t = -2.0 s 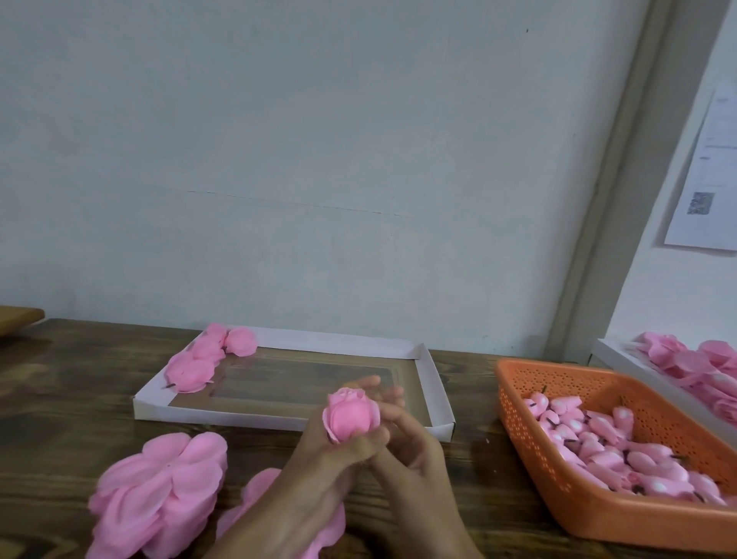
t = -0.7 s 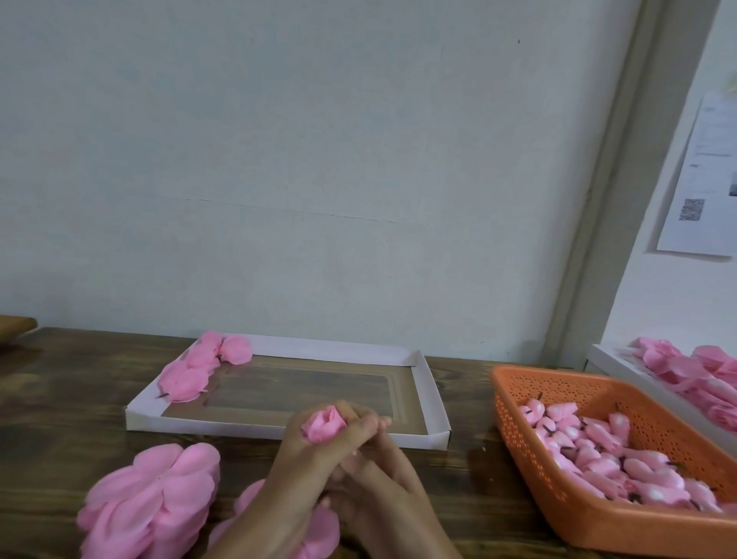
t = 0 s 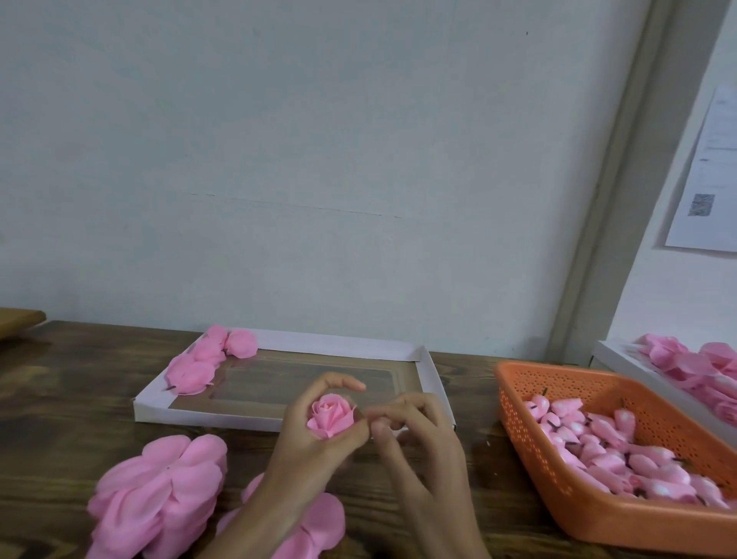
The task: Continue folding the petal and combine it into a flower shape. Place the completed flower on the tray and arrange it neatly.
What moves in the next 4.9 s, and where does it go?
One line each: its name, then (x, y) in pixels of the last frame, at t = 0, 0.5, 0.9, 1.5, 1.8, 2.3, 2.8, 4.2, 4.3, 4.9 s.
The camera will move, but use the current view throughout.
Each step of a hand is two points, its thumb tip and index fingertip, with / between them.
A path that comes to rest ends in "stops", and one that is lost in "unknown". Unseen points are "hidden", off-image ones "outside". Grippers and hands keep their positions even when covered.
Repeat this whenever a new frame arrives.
pink foam rose: (330, 416) (346, 430) (343, 428) (353, 434) (354, 440) (338, 433) (343, 445) (245, 355) stops
left hand: (377, 433)/(366, 396) (386, 440)/(372, 383) (391, 449)/(367, 422) (391, 461)/(383, 381) (391, 466)/(385, 388) (379, 449)/(352, 444) (390, 467)/(383, 469) (245, 352)/(251, 341) (249, 353)/(253, 339) (294, 359)/(314, 352)
right hand: (376, 422)/(360, 418) (367, 433)/(362, 418) (364, 439)/(363, 435) (359, 435)/(363, 400) (359, 442)/(370, 440) (359, 440)/(352, 429) (352, 451)/(342, 437) (366, 435)/(374, 404) (367, 436)/(372, 410) (305, 502)/(309, 494)

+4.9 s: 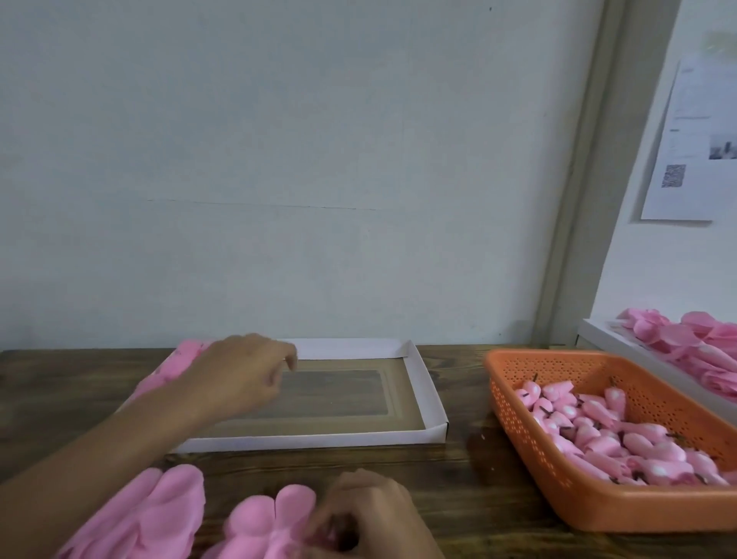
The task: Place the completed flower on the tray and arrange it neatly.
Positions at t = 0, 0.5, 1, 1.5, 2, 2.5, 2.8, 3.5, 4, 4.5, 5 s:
pink five-petal foam sheet: (274, 527) (275, 535) (283, 532) (308, 468) (355, 440) (352, 445) (351, 445) (340, 434) (337, 436) (344, 434) (355, 446)
pink foam bud with stem: hidden hidden hidden hidden hidden hidden hidden (391, 372) (364, 420) (374, 409) (380, 406)
left hand: (273, 370)/(295, 360) (269, 503)/(283, 494) (269, 501)/(270, 499) (309, 435)/(301, 435) (356, 424)/(344, 418) (360, 439)/(348, 427) (363, 431)/(355, 425) (334, 418)/(330, 425) (340, 420)/(339, 432) (351, 417)/(351, 427) (372, 427)/(365, 415)
right hand: (292, 531)/(296, 519) (303, 548)/(289, 542) (313, 542)/(305, 542) (339, 460)/(337, 460) (500, 324)/(484, 321) (531, 397)/(524, 398) (545, 405)/(540, 392) (380, 386)/(388, 371) (359, 428)/(360, 417) (363, 423)/(370, 403) (367, 422)/(377, 389)

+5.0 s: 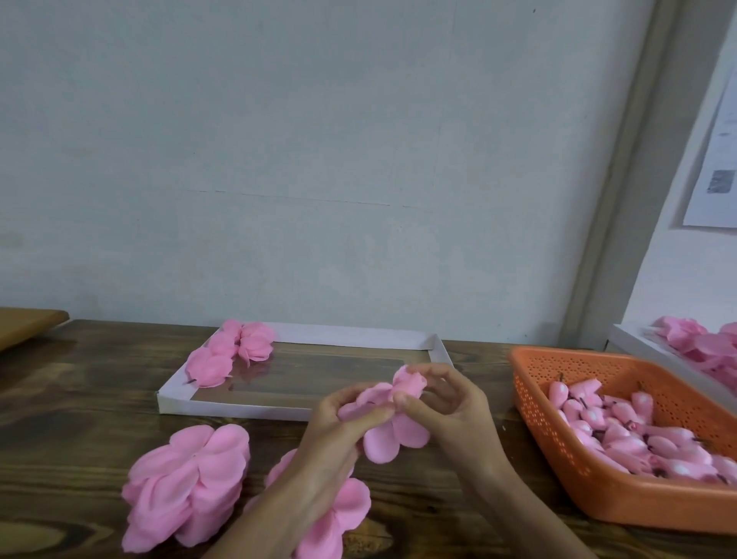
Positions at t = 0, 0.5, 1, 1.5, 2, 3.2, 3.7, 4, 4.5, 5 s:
pink five-petal foam sheet: (388, 415) (385, 408) (386, 416) (393, 422) (402, 405) (413, 407) (396, 426) (400, 424) (395, 421) (386, 430)
pink foam bud with stem: (409, 386) (406, 393) (405, 398) (411, 396) (421, 383) (432, 387) (415, 409) (414, 407) (406, 406) (393, 415)
left hand: (402, 404)/(394, 395) (372, 386)/(375, 384) (390, 392)/(394, 380) (401, 412)/(406, 386) (395, 411)/(384, 370) (407, 407)/(395, 376) (393, 400)/(395, 397) (392, 391)/(400, 396) (391, 394)/(395, 380) (373, 391)/(407, 423)
right hand: (397, 399)/(406, 371) (393, 405)/(396, 390) (388, 413)/(395, 390) (395, 406)/(406, 385) (411, 397)/(411, 375) (415, 397)/(418, 375) (393, 419)/(396, 401) (388, 419)/(396, 400) (385, 419)/(407, 398) (373, 431)/(393, 406)

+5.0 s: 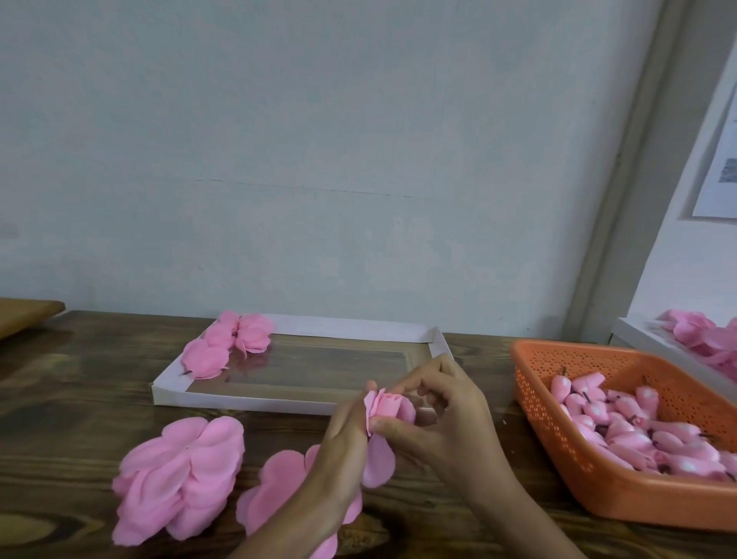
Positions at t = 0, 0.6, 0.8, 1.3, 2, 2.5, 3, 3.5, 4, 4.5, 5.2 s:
pink five-petal foam sheet: (382, 423) (340, 402) (344, 401) (365, 393) (364, 389) (366, 390) (363, 391) (378, 392) (376, 419) stops
pink foam bud with stem: (390, 408) (334, 380) (336, 377) (362, 382) (366, 378) (370, 379) (368, 380) (383, 381) (379, 410) stops
left hand: (370, 383)/(405, 416) (342, 375)/(352, 388) (339, 380)/(366, 388) (353, 366)/(390, 406) (356, 370)/(377, 385) (375, 378)/(392, 382) (358, 388)/(381, 388) (411, 405)/(407, 407) (419, 427)/(414, 425) (402, 441)/(410, 423) (426, 431)/(395, 416)
right hand: (369, 425)/(390, 399) (354, 417)/(351, 447) (342, 436)/(345, 454) (357, 415)/(352, 433) (362, 418)/(367, 403) (360, 437)/(368, 390) (378, 410)/(369, 394) (382, 409)/(393, 393) (381, 424)/(389, 401) (365, 437)/(365, 419) (383, 427)/(381, 392)

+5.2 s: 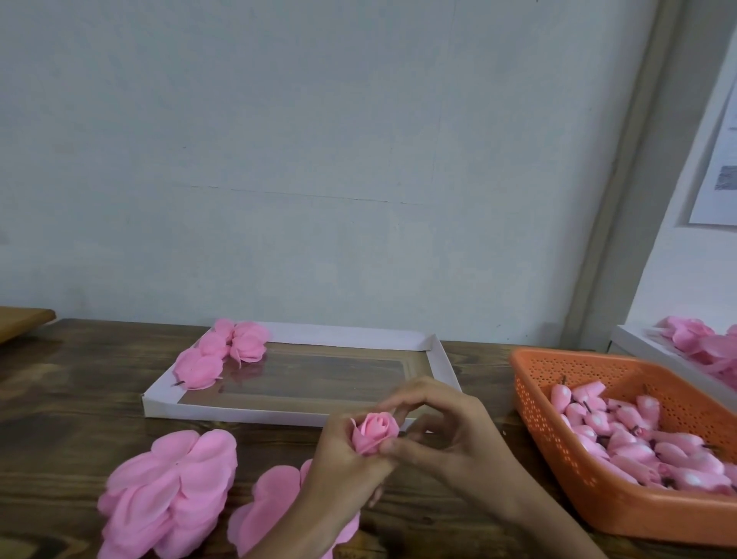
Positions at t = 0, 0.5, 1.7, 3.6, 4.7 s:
pink five-petal foam sheet: (374, 435) (350, 423) (340, 411) (325, 412) (300, 393)
pink foam bud with stem: (377, 426) (352, 417) (338, 404) (325, 409) (300, 389)
left hand: (425, 446)/(393, 429) (396, 412)/(377, 434) (392, 402)/(383, 420) (361, 400)/(348, 431) (340, 365)/(336, 405)
right hand: (381, 442)/(379, 405) (391, 413)/(399, 382) (340, 429)/(332, 405) (365, 434)/(365, 404) (350, 457)/(349, 452)

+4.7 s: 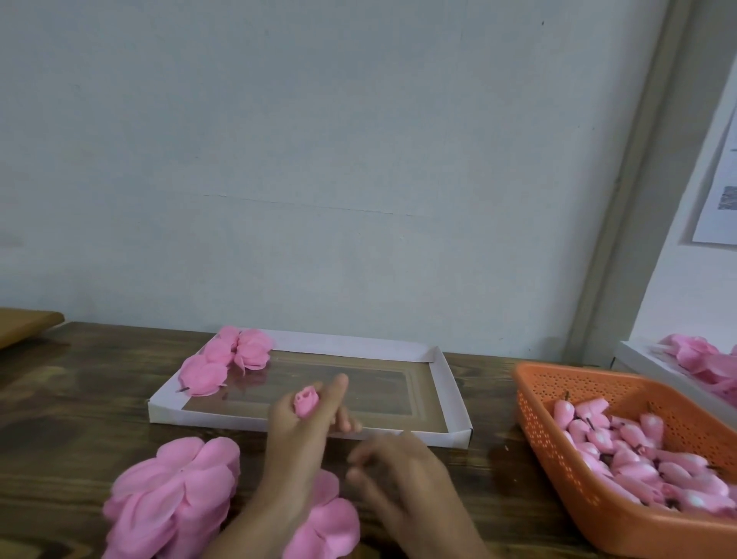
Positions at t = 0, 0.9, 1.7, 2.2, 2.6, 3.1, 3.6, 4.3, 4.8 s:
pink five-petal foam sheet: (305, 403) (305, 400) (313, 409) (302, 405) (333, 422) (344, 427) (349, 424) (367, 424) (374, 407)
pink foam bud with stem: (305, 399) (305, 396) (312, 406) (301, 402) (321, 403) (333, 407) (346, 420) (364, 416) (370, 403)
pink five-petal foam sheet: (314, 519) (400, 417) (376, 431) (389, 442) (371, 457) (377, 450) (381, 451) (388, 459) (397, 442)
left hand: (345, 376)/(340, 416) (352, 375)/(345, 391) (368, 434)/(325, 430) (350, 389)/(343, 400) (351, 373)/(367, 409) (357, 379)/(378, 419) (379, 401)/(390, 395) (410, 433)/(388, 411) (389, 416)/(388, 397)
right hand: (353, 468)/(352, 463) (407, 426)/(407, 431) (381, 440)/(390, 416) (396, 427)/(379, 436) (373, 446)/(372, 455) (377, 442)/(374, 450) (378, 441)/(376, 445) (367, 443)/(367, 414) (381, 435)/(401, 388)

